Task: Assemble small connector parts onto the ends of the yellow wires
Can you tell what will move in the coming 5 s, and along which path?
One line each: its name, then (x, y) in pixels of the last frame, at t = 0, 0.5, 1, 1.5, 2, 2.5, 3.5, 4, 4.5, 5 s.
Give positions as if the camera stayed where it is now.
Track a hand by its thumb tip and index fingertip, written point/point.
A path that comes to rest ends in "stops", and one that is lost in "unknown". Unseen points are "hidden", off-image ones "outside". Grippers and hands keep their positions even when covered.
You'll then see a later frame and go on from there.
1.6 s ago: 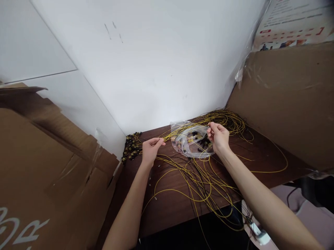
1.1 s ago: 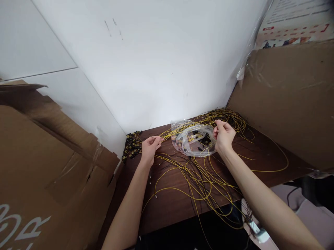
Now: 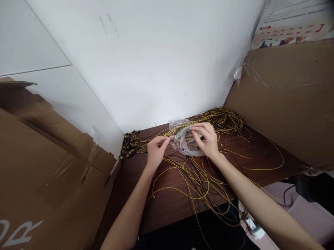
thin yellow wire: (180, 134) (181, 138) (178, 150) (180, 145) (178, 142) (176, 142) (177, 142) (179, 144) stops
left hand: (169, 140)/(170, 141) (175, 141)/(178, 141) (182, 151)/(183, 160) (181, 146)/(183, 145) (176, 141)/(177, 139) (174, 140)/(175, 139) (173, 142)/(174, 141) (177, 144)/(179, 145) stops
right hand: (194, 133)/(190, 131) (189, 134)/(186, 134) (178, 147)/(177, 148) (183, 139)/(181, 142) (180, 142)/(179, 144) (179, 144)/(179, 147) (182, 142)/(182, 143) (182, 143)/(182, 146) (214, 121)/(212, 123) (199, 134)/(198, 136)

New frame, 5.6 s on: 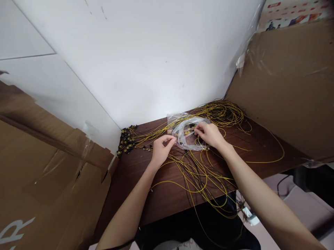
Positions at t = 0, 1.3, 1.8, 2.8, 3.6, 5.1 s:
right hand: (196, 130)/(195, 132) (192, 132)/(191, 135) (190, 133)/(190, 136) (189, 134)/(188, 137) (189, 134)/(188, 136) (192, 133)/(190, 133)

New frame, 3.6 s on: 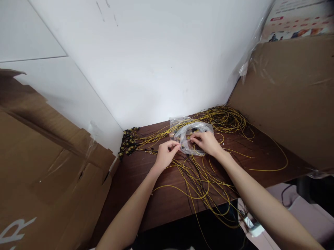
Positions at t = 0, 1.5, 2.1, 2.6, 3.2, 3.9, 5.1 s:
small black connector part: hidden hidden hidden hidden (189, 139) (187, 137) (178, 140)
right hand: (192, 138)/(190, 140) (194, 137)/(192, 137) (197, 136)/(194, 136) (196, 139)/(193, 139) (190, 140)/(187, 141) (189, 138)/(187, 137) (181, 143)/(178, 143)

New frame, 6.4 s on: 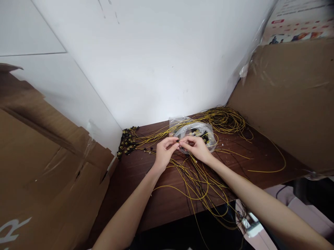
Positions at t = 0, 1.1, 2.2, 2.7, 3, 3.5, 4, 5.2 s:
right hand: (180, 144)/(178, 145) (183, 140)/(183, 142) (182, 144)/(180, 146) (182, 145)/(183, 149) (183, 143)/(183, 147) (183, 145)/(185, 148) (182, 144)/(182, 145) (182, 143)/(180, 143)

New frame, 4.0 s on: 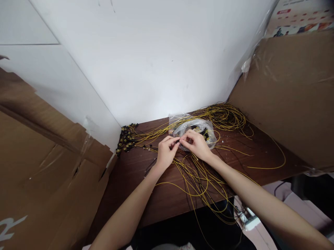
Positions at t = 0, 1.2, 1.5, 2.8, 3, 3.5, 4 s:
right hand: (182, 140)/(181, 142) (181, 140)/(179, 140) (181, 140)/(180, 139) (181, 143)/(179, 141) (182, 141)/(178, 141) (182, 141)/(182, 136) (182, 141)/(185, 131)

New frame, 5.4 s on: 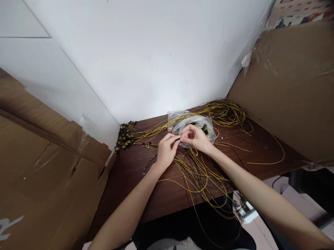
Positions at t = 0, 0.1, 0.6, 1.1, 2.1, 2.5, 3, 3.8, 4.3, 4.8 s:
left hand: (180, 141)/(183, 137) (179, 140)/(183, 137) (178, 140)/(181, 137) (180, 141)/(182, 137) (177, 138)/(180, 135) (180, 141)/(182, 137) (178, 138)/(180, 134) (177, 137)/(177, 135) (177, 137)/(175, 139) (178, 138)/(178, 140)
right hand: (181, 140)/(183, 134) (180, 140)/(183, 136) (181, 139)/(179, 139) (181, 139)/(187, 137) (182, 138)/(182, 140) (182, 140)/(182, 142) (183, 137)/(183, 140) (182, 138)/(182, 141) (182, 140)/(182, 142) (181, 140)/(180, 138)

